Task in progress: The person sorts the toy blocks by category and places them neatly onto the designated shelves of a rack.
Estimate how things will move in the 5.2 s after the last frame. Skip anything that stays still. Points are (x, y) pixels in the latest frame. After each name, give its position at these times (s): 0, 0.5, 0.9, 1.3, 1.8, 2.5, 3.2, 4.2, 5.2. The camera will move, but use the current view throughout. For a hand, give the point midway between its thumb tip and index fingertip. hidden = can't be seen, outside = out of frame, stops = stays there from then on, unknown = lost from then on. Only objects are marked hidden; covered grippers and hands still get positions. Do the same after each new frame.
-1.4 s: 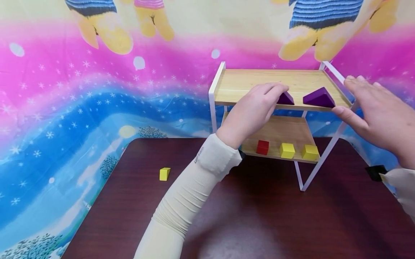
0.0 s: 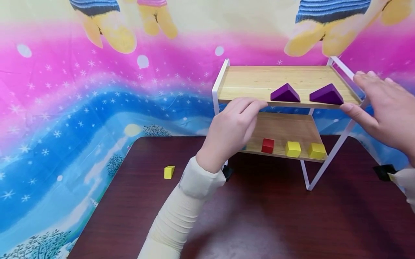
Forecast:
left hand: (265, 110) (250, 119) (233, 121) (218, 119) (203, 123) (191, 134) (181, 148) (171, 164) (173, 169)

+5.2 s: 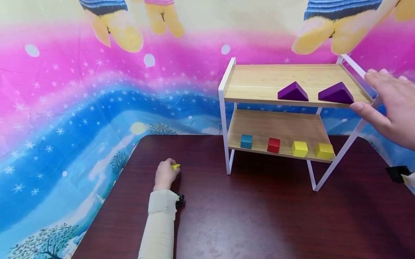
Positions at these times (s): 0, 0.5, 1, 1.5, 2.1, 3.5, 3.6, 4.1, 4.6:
yellow triangular block: (176, 168) (176, 168) (176, 167) (176, 167) (176, 167) (186, 165) (187, 164) (187, 159) (188, 154)
left hand: (178, 167) (178, 167) (178, 167) (178, 167) (179, 166) (190, 165) (190, 164) (191, 159) (192, 154)

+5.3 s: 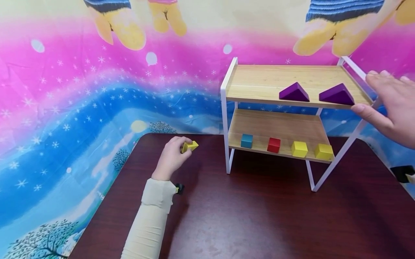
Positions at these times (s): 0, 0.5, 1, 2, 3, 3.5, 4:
yellow triangular block: (191, 147) (192, 142) (193, 138) (193, 129) (195, 125) (199, 124) (198, 120)
left hand: (193, 147) (194, 142) (194, 139) (195, 130) (197, 125) (200, 125) (201, 120)

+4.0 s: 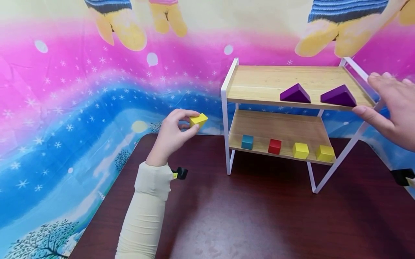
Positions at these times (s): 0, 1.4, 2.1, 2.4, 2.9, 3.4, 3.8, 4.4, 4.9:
yellow triangular block: (198, 121) (203, 108) (212, 100) (217, 97) (223, 94) (234, 89) (238, 85) (246, 80) (251, 82)
left hand: (201, 121) (204, 106) (214, 96) (219, 93) (226, 90) (236, 86) (240, 84) (248, 79) (253, 80)

